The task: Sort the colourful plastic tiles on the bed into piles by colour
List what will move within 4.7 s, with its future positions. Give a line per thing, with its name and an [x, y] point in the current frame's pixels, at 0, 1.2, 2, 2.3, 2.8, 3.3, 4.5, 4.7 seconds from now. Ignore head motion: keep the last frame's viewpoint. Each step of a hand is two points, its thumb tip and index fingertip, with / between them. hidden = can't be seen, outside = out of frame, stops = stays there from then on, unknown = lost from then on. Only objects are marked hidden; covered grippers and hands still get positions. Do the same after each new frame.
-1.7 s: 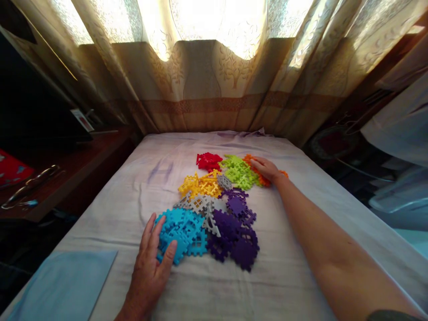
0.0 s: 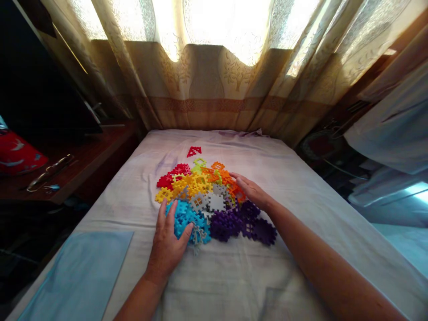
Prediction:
heap of colourful plastic tiles: [209, 202] [187, 204] [193, 208] [189, 211] [188, 216] [192, 205] [192, 197] [194, 205]
left hand: [188, 222]/[176, 201] [172, 214]/[156, 198] [171, 215]/[159, 199] [169, 216]/[157, 199] [169, 213]/[158, 198] [200, 240]/[189, 207] [180, 187]/[171, 182] [186, 185]/[185, 179]
right hand: [237, 177]/[229, 173] [157, 196]/[157, 186] [193, 168]/[199, 168] [182, 154]/[190, 151] [176, 193]/[177, 192] [217, 267]/[219, 220] [209, 182]/[216, 174] [191, 183]/[192, 172]

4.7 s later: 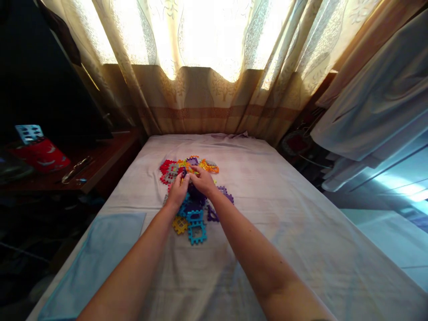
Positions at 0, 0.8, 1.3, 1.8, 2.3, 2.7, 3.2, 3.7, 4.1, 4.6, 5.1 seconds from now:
heap of colourful plastic tiles: [193, 192] [192, 181] [192, 186] [186, 188] [186, 190] [187, 188] [191, 191] [208, 198] [210, 196] [211, 193] [214, 189]
solid purple square tile: hidden hidden hidden hidden hidden hidden hidden hidden [226, 207] [226, 207] [231, 194]
left hand: [186, 176]/[185, 173] [191, 204]/[187, 188] [181, 195]/[168, 181] [178, 196]/[169, 185] [167, 192]/[158, 184] [162, 187]/[154, 181] [171, 160]/[171, 161] [194, 156]/[195, 158] [185, 152]/[182, 152] [207, 172]/[201, 164] [223, 197]/[227, 190]
right hand: [190, 174]/[190, 167] [199, 207]/[200, 188] [220, 176]/[225, 168] [188, 174]/[190, 167] [159, 180]/[161, 173] [196, 165]/[194, 164] [240, 170]/[238, 173] [239, 169]/[237, 173] [240, 169]/[236, 172] [237, 173]/[234, 173] [232, 187]/[230, 182]

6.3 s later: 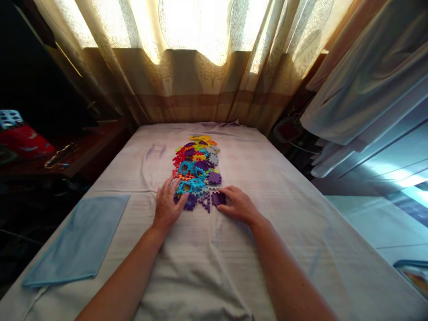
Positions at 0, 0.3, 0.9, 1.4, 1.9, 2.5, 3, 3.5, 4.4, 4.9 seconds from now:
solid purple square tile: [219, 199] [222, 195] [227, 192] [248, 186] [250, 185] stops
purple triangular tile: [205, 202] [205, 202] [205, 202] [205, 202] [205, 202] [205, 202] [204, 202] [204, 199] [240, 179] [256, 183]
left hand: [186, 193]/[180, 179] [162, 183]/[161, 178] [168, 187]/[166, 179] stops
right hand: [219, 206]/[216, 192] [224, 203]/[222, 190] [228, 198]/[227, 194] [254, 182]/[255, 179] [247, 187]/[247, 184] [217, 196]/[213, 195] [210, 203]/[210, 199] [206, 209]/[205, 207] [240, 186]/[237, 183] [258, 186]/[256, 184]

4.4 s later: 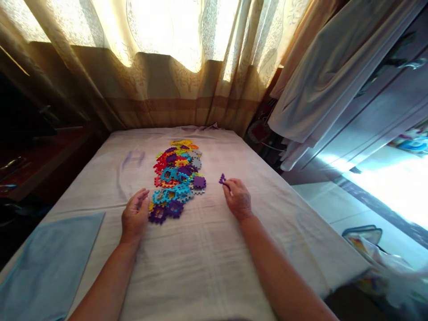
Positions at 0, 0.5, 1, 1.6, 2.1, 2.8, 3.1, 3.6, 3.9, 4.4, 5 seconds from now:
purple triangular tile: [223, 180] [238, 182] [239, 184] [239, 184] [239, 184] [239, 184] [239, 184] [239, 184] [239, 184] [239, 184] hidden
solid purple square tile: [199, 182] [199, 182] [199, 182] [200, 183] [234, 171] [234, 177] [235, 176] [234, 177] [234, 177] [234, 177] hidden
purple window tile: hidden hidden hidden hidden [201, 183] [201, 183] [201, 183] [201, 183] [201, 184] [200, 184] [219, 175]
right hand: [224, 186]/[221, 184] [239, 184]/[237, 183] [208, 185]/[206, 180] [199, 188]/[199, 179] [232, 175]/[235, 167] [234, 178]/[237, 174] [232, 177]/[234, 173] [206, 187]/[204, 178] [202, 191]/[199, 180] [201, 190]/[199, 181] [219, 179]/[220, 170]

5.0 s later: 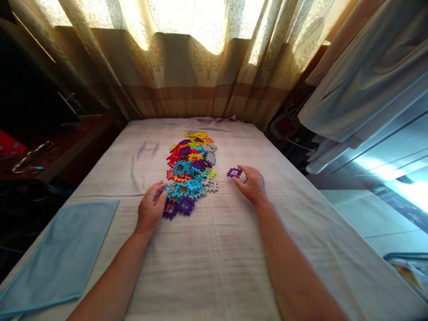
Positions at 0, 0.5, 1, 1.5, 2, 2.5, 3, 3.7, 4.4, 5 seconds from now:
purple window tile: [235, 173] [245, 176] stops
purple window tile: [185, 205] [185, 205] [185, 205] [185, 205] [185, 206] [206, 184] [264, 174] [262, 178] stops
right hand: [234, 177]/[236, 167] [245, 180]/[247, 169] [246, 181]/[248, 169] [213, 186]/[211, 188] [186, 215]/[184, 200] [207, 192]/[204, 182] [260, 175]/[263, 174] [259, 177]/[261, 176] [228, 176]/[225, 174] [171, 229]/[166, 214]

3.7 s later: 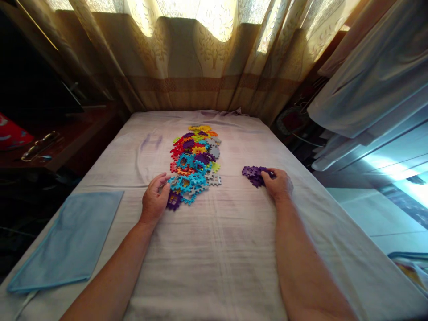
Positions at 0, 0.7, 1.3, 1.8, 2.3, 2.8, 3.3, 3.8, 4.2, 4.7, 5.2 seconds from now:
purple window tile: [174, 202] [174, 202] [170, 202] [169, 206] [238, 164] [258, 174] stops
purple open frame tile: hidden hidden hidden hidden [205, 158] [205, 158] [205, 158] [204, 158] [228, 152] [259, 158] [256, 166]
right hand: [263, 172]/[265, 170] [231, 170]/[229, 168] [174, 220]/[170, 205] [172, 213]/[174, 210] [246, 160]/[242, 162] [269, 167]/[265, 169] [240, 163]/[238, 165] [213, 161]/[212, 160] [236, 155]/[234, 155] [265, 161]/[264, 159] [264, 166]/[260, 163]

